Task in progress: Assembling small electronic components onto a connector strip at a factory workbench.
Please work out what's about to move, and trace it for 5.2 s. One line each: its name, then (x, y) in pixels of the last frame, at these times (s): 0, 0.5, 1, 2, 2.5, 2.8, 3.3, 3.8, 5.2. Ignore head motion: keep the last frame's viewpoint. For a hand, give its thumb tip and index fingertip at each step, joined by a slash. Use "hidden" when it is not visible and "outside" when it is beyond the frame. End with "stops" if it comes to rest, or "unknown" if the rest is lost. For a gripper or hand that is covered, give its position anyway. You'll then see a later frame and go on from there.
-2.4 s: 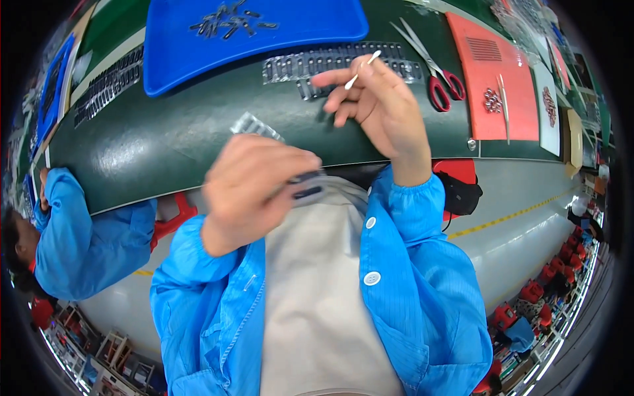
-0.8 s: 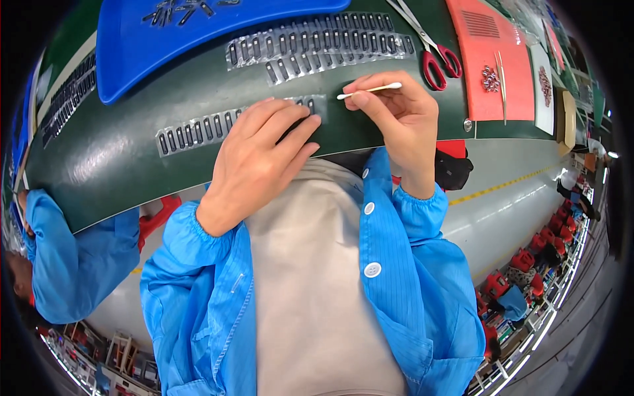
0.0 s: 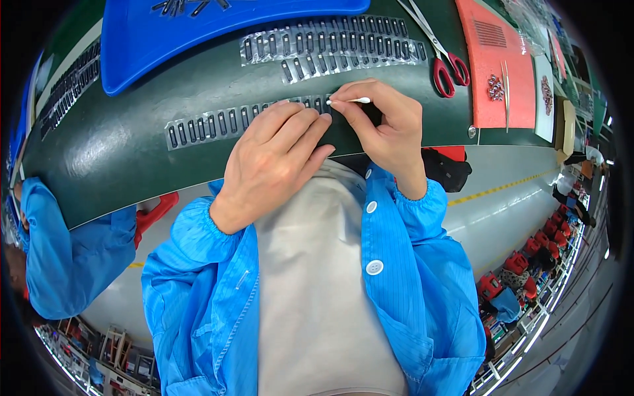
cotton swab: (350, 101) (361, 91) (344, 85) (335, 90) (341, 88) (332, 88) stops
clear strip of black components: (250, 118) (250, 117) (248, 118) (251, 117) (255, 117) (257, 116) (259, 116) (266, 114) (276, 113)
left hand: (322, 150)/(324, 120) (322, 150)/(322, 120) (319, 147)/(318, 117) (312, 151)/(310, 119) (315, 151)/(313, 119) unknown
right hand: (341, 103)/(339, 96) (340, 99)/(343, 90) (331, 93)/(336, 84) (322, 96)/(324, 90) (325, 93)/(328, 89) (321, 93)/(323, 88) (317, 94)/(320, 91) (317, 93)/(320, 92) (312, 94)/(315, 90)

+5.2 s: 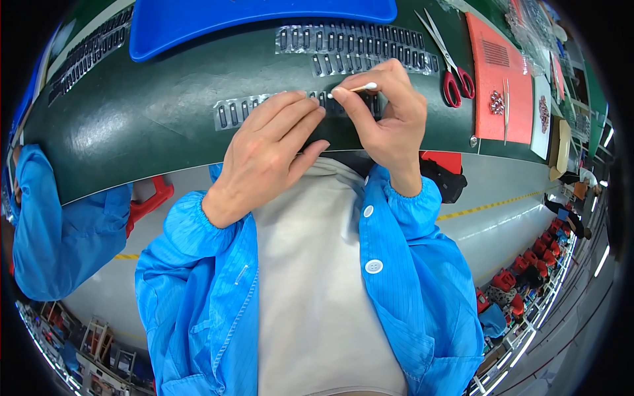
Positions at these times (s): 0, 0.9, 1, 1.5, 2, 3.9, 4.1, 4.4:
cotton swab: (353, 90) (358, 92) (345, 94) (342, 92) (335, 94) (327, 96) stops
clear strip of black components: (299, 105) (310, 106) (309, 107) (308, 105) (311, 106) hidden (325, 106) (327, 106)
left hand: (318, 146)/(321, 114) (319, 148)/(322, 115) (316, 149)/(317, 116) (316, 147)/(318, 113) (307, 150)/(307, 114) unknown
right hand: (336, 92)/(341, 87) (346, 93)/(352, 90) (335, 96)/(340, 92) (332, 97)/(337, 94) (323, 95)/(328, 92) (316, 100)/(320, 95) stops

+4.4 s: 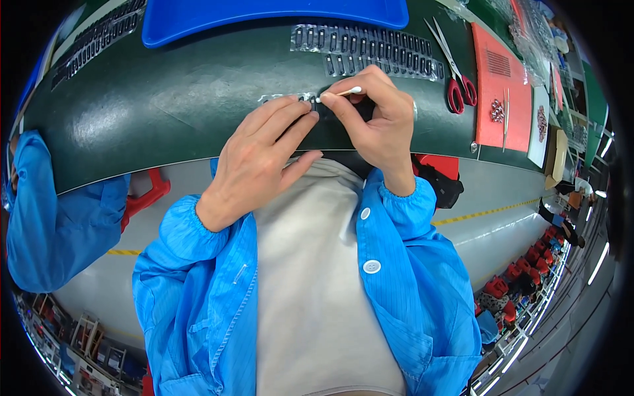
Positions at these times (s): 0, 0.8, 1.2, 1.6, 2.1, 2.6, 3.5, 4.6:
cotton swab: (340, 94) (331, 96) (322, 98) (322, 94) (315, 93) (304, 94) (290, 93) (458, 102)
left hand: (312, 155)/(314, 116) (299, 151)/(299, 114) (300, 151)/(300, 116) (293, 154)/(291, 119) (294, 153)/(291, 118) (287, 155)/(284, 120) (287, 153)/(285, 119) (273, 117)/(269, 91)
right hand: (328, 98)/(333, 92) (321, 99)/(325, 94) (312, 101)/(314, 95) (309, 98)/(314, 91) (304, 97)/(306, 92) (294, 98)/(296, 92) (281, 97)/(280, 92) (445, 96)/(441, 91)

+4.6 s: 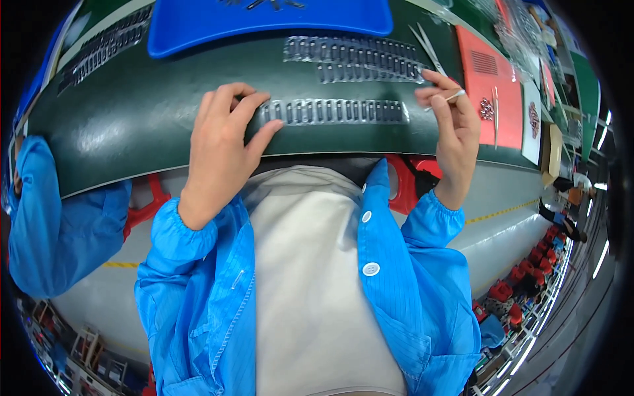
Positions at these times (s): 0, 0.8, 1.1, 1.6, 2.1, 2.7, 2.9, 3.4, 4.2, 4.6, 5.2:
cotton swab: (446, 100) (425, 113) (438, 73) (422, 79) (411, 74) hidden hidden hidden (361, 82) (317, 78) (311, 81)
clear strip of black components: (327, 112) (379, 107) (406, 54) (364, 31) (349, 36) stops
bunch of clear component strips: (107, 53) (107, 53) (107, 53) (103, 53) (113, 59) (122, 58) (111, 87) (100, 90) (162, 111) (201, 95) (177, 105)
clear strip of black components: hidden hidden hidden hidden hidden hidden hidden hidden (167, 84) (215, 70) (183, 78)
left hand: (270, 123)/(265, 98) (273, 121)/(275, 97) (293, 54)/(279, 35) (112, 48)/(96, 30) (128, 52)/(119, 35) (124, 42)/(91, 51) (127, 77)/(109, 48) (123, 74)/(94, 72) (179, 134)/(173, 78) (194, 128)/(186, 61) (141, 135)/(131, 94)
right hand: (433, 95)/(428, 91) (396, 115)/(404, 96) (418, 70)/(430, 56) (397, 70)/(403, 55) (383, 72)/(387, 57) (358, 63)/(361, 51) (361, 65)/(364, 54) (348, 67)/(349, 56) (335, 84)/(336, 64) (290, 88)/(293, 59) (311, 76)/(325, 44)

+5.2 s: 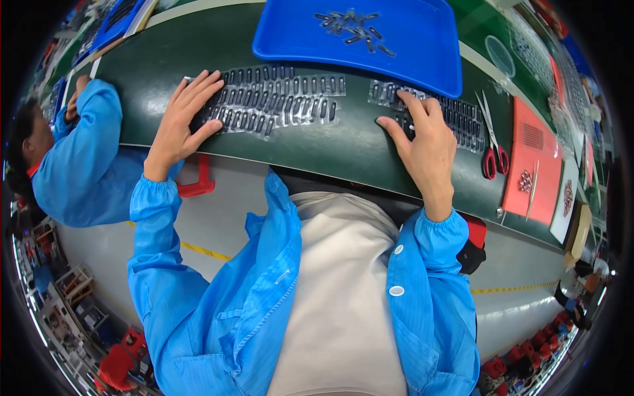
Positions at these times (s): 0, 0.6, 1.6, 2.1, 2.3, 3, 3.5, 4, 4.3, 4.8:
cotton swab: (384, 124) (379, 125) (406, 130) (418, 133) (343, 117) (317, 36) (411, 81) (470, 167) (485, 166) (481, 160)
bunch of clear component strips: (259, 106) (258, 101) (242, 101) (243, 100) (240, 97) (236, 100) (219, 89) stops
clear strip of black components: (272, 84) (276, 82) (261, 81) (261, 81) (259, 81) (248, 80) (311, 98) (376, 144) stops
left hand: (221, 121)/(222, 81) (209, 111)/(208, 78) (196, 109)/(195, 80) (197, 107)/(194, 79) (204, 105)/(200, 75) (272, 109)/(214, 62) (338, 131)/(319, 69) (339, 159)/(347, 121) (347, 169)/(363, 135) (391, 190)/(411, 164)
right hand: (383, 119)/(401, 94) (359, 122)/(369, 94) (487, 121)/(494, 119) (389, 116)/(402, 95) (320, 116)/(333, 90) (252, 54)/(262, 57) (344, 93)/(345, 83) (451, 166)/(450, 150) (492, 160)/(471, 139) (489, 157)/(463, 134)

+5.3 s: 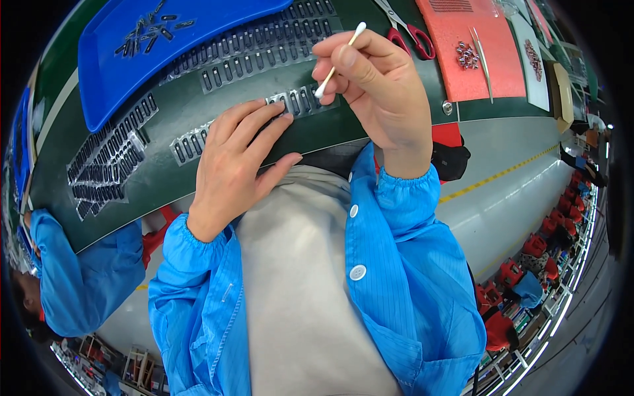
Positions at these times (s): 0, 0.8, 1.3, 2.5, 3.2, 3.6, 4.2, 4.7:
cotton swab: (340, 60) (368, 80) (368, 83) (340, 82) (347, 80) (335, 81) (339, 82) (333, 78)
clear strip of black components: (248, 119) (253, 117) (253, 118) (247, 116) (257, 112) (257, 111) (267, 108) (267, 106)
left hand: (288, 157)/(287, 119) (293, 159)/(293, 121) (328, 158)/(333, 110) (329, 155)/(320, 107) (330, 156)/(322, 109) (327, 155)/(316, 109) stops
right hand: (344, 54)/(312, 46) (357, 84)/(349, 42) (355, 85)/(349, 74) (327, 82)/(331, 79) (328, 85)/(333, 79) (323, 86)/(325, 81) (326, 83)/(332, 79) (319, 85)/(323, 77)

